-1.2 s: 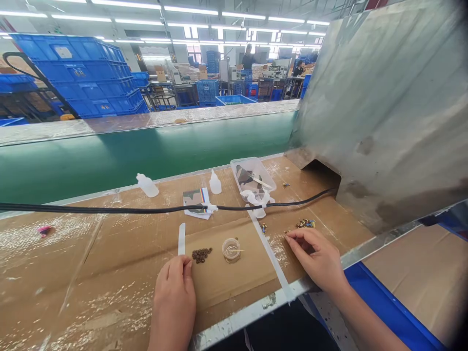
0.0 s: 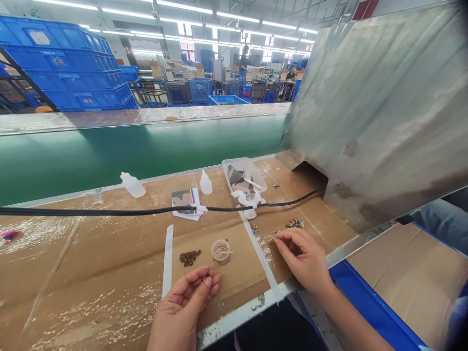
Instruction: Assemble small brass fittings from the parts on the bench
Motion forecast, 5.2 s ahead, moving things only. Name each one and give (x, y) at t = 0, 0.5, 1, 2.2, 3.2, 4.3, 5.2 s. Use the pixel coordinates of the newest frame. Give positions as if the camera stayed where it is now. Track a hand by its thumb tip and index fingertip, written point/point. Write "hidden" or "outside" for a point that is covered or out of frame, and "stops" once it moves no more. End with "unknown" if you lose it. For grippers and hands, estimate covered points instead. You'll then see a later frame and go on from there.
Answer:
small brown disc: (210, 277) (213, 276) (209, 276) (212, 276) (220, 283) (218, 280) (212, 285)
left hand: (214, 278)/(209, 270) (217, 278)/(211, 270) (216, 277)/(211, 272) (215, 280)/(211, 273) (225, 285)/(221, 278) (222, 282)/(218, 277) (218, 281)/(216, 281)
right hand: (279, 240)/(275, 241) (249, 255)/(245, 258) (244, 254)/(241, 257) (265, 258)/(264, 260) (222, 279)/(226, 282) (239, 262)/(238, 262) (231, 254)/(228, 257)

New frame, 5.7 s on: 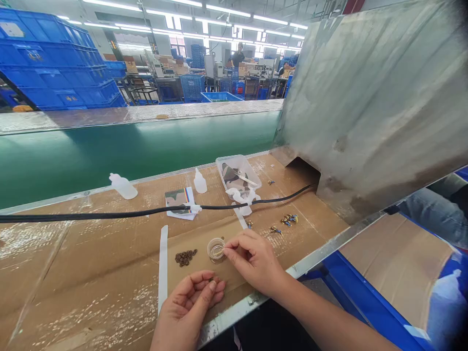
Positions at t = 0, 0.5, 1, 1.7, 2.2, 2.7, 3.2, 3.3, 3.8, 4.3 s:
wooden toothpick: (220, 250) (220, 249) (227, 246) (221, 272) (222, 267) (224, 265) (227, 260) (226, 265) (219, 273) (220, 274)
left hand: (217, 282)/(213, 277) (217, 282)/(214, 277) (218, 280)/(214, 275) (219, 280)/(215, 275) (219, 281)/(215, 274) (217, 279)/(215, 273) (218, 278)/(216, 268) (218, 280)/(216, 268) (219, 281)/(218, 269) (219, 281)/(215, 274)
right hand: (228, 250)/(226, 255) (228, 250)/(226, 254) (240, 239)/(239, 245) (234, 265)/(234, 272) (237, 263)/(237, 271) (239, 257)/(239, 266) (243, 251)/(244, 261) (240, 258)/(241, 266) (230, 269)/(231, 276) (231, 269)/(231, 276)

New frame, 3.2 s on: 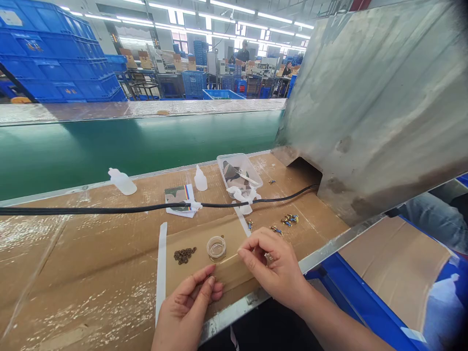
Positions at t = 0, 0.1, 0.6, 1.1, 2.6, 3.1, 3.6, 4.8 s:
small brass fitting: (250, 224) (250, 224) (250, 224) (250, 224) (250, 225) (254, 230) (239, 270) (230, 282)
small brown disc: (212, 275) (212, 277) (212, 278) (213, 279) hidden hidden (222, 281) (226, 284)
wooden toothpick: (227, 259) (226, 264) (219, 272) (219, 273) (220, 249) stops
right hand: (244, 251)/(245, 261) (240, 257)/(241, 265) (230, 268)/(230, 275) (231, 268)/(231, 275) (256, 221)/(250, 221) (254, 232)/(251, 231) (240, 272)/(241, 270) (237, 286)/(229, 282)

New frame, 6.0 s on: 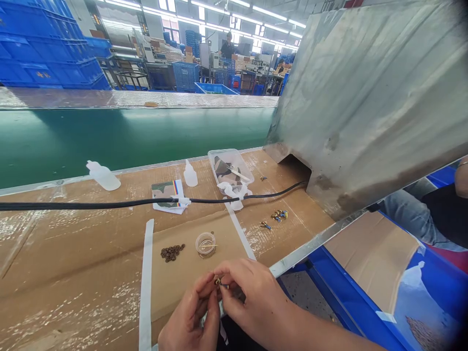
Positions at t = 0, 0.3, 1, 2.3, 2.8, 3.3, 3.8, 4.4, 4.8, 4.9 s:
left hand: (214, 297)/(214, 275) (215, 293)/(210, 274) (211, 292)/(207, 273) (212, 293)/(208, 275) (210, 286)/(201, 267) (208, 284)/(197, 267) (208, 283)/(195, 266) (210, 286)/(199, 270) stops
right hand: (228, 290)/(214, 282) (225, 287)/(213, 283) (224, 286)/(218, 288) (226, 290)/(219, 298) (228, 280)/(223, 282) (222, 276)/(223, 276) (222, 277)/(223, 280) (221, 280)/(222, 286) stops

